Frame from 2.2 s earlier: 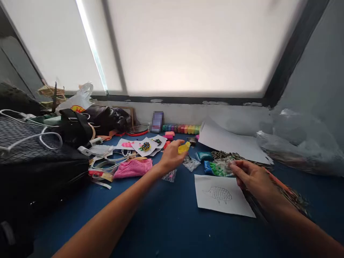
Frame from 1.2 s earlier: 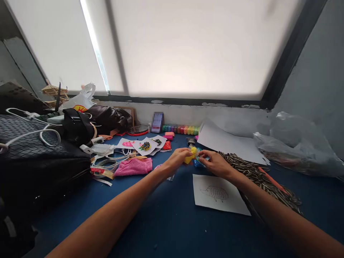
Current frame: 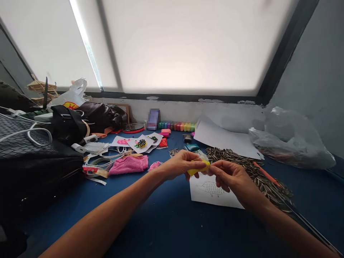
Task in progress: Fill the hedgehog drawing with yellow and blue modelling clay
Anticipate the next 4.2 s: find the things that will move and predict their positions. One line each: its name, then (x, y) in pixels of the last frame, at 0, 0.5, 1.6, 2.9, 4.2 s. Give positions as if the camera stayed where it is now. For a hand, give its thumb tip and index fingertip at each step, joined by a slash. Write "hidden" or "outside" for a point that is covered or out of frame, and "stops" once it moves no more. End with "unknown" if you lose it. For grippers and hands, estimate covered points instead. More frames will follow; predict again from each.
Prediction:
left hand: (211, 165)/(204, 172) (212, 163)/(208, 174) (213, 166)/(212, 166) (216, 171)/(206, 176) (215, 171)/(203, 175)

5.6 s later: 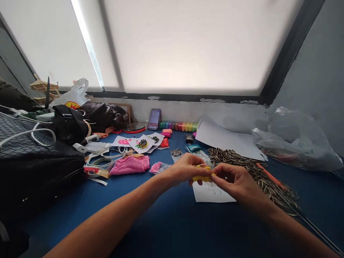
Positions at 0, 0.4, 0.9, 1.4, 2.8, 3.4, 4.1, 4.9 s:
bag of yellow clay: (203, 174) (202, 170) (201, 166) (205, 166) (175, 161) stops
left hand: (222, 173)/(208, 176) (215, 162)/(210, 165) (211, 160)/(206, 163) (214, 171)/(211, 164) (195, 173)/(198, 176) (198, 173)/(198, 173) (200, 174)/(198, 171) (197, 178)/(203, 179)
right hand: (209, 176)/(211, 182) (230, 160)/(226, 160) (224, 169)/(227, 173) (209, 170)/(216, 178) (209, 174)/(210, 177) (224, 175)/(224, 180) (227, 171)/(227, 176) (225, 175)/(224, 179)

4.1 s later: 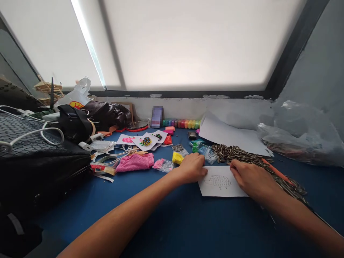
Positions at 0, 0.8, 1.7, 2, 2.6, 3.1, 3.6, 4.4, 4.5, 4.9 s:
paper with hedgehog drawing: (221, 182) (218, 190) (220, 187) stops
small piece of yellow clay: hidden hidden (221, 183) (220, 188) (220, 188) (220, 188) (220, 189) (220, 192) stops
left hand: (204, 171)/(203, 167) (202, 174)/(208, 175) (208, 189)/(208, 181) (207, 190)/(216, 178) (207, 189)/(215, 184) (207, 188)/(218, 183) (208, 192)/(219, 181) stops
right hand: (232, 167)/(232, 173) (230, 171)/(229, 176) (224, 182)/(218, 186) (222, 184)/(218, 191) (229, 188)/(219, 189) (234, 197)/(220, 195) (235, 201)/(220, 196) (235, 211)/(218, 201) (237, 211)/(219, 202) (242, 204)/(227, 202)

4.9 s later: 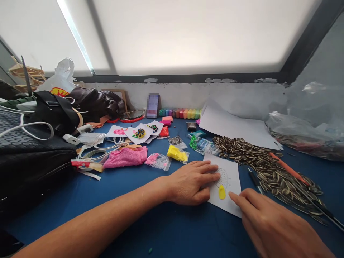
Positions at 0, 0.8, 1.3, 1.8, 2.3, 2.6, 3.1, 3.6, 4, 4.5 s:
paper with hedgehog drawing: (223, 183) (223, 183) (223, 183) (221, 184) (221, 179) (218, 191) (216, 194) stops
small piece of yellow clay: (222, 192) (222, 193) (222, 193) (222, 193) (220, 190) (210, 197) (207, 198) stops
left hand: (207, 191)/(222, 179) (208, 192)/(221, 177) (206, 191)/(221, 182) (204, 172)/(199, 171) (201, 167)/(207, 168) (197, 169)/(204, 176) (208, 181)/(213, 169) (209, 223)/(216, 177) (208, 224)/(217, 178) (207, 222)/(217, 179)
right hand: (250, 210)/(231, 206) (241, 203)/(224, 199) (253, 195)/(233, 189) (248, 191)/(232, 182) (249, 189)/(232, 179) (247, 197)/(227, 190) (240, 202)/(226, 200) (237, 208)/(212, 206) (235, 208)/(211, 201) (237, 203)/(209, 193)

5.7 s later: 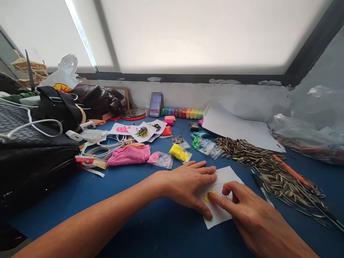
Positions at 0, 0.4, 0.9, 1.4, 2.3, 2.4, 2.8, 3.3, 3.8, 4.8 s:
right hand: (235, 204)/(209, 198) (236, 205)/(211, 200) (238, 207)/(213, 201) (242, 209)/(218, 205) (237, 204)/(212, 194) (237, 204)/(212, 193) (236, 205)/(216, 199) (237, 205)/(213, 194) (234, 207)/(209, 195) (235, 203)/(209, 199)

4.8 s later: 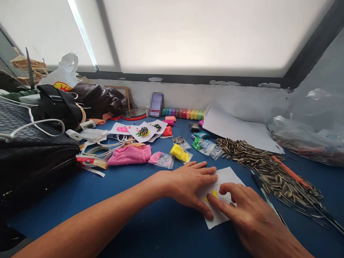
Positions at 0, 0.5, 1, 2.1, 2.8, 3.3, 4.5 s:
paper with hedgehog drawing: (221, 196) (221, 196) (221, 197) (222, 185) stops
small piece of yellow clay: (212, 196) (214, 194) (213, 200) (213, 200) (220, 189) (221, 191) (220, 192)
left hand: (212, 223)/(220, 183) (213, 223)/(220, 183) (204, 179)/(212, 170) (209, 188)/(220, 177) (215, 203)/(224, 182) stops
right hand: (236, 203)/(210, 199) (235, 207)/(208, 197) (244, 196)/(235, 202) (250, 205)/(229, 200) (245, 203)/(222, 196) (242, 204)/(221, 200) (245, 211)/(220, 203)

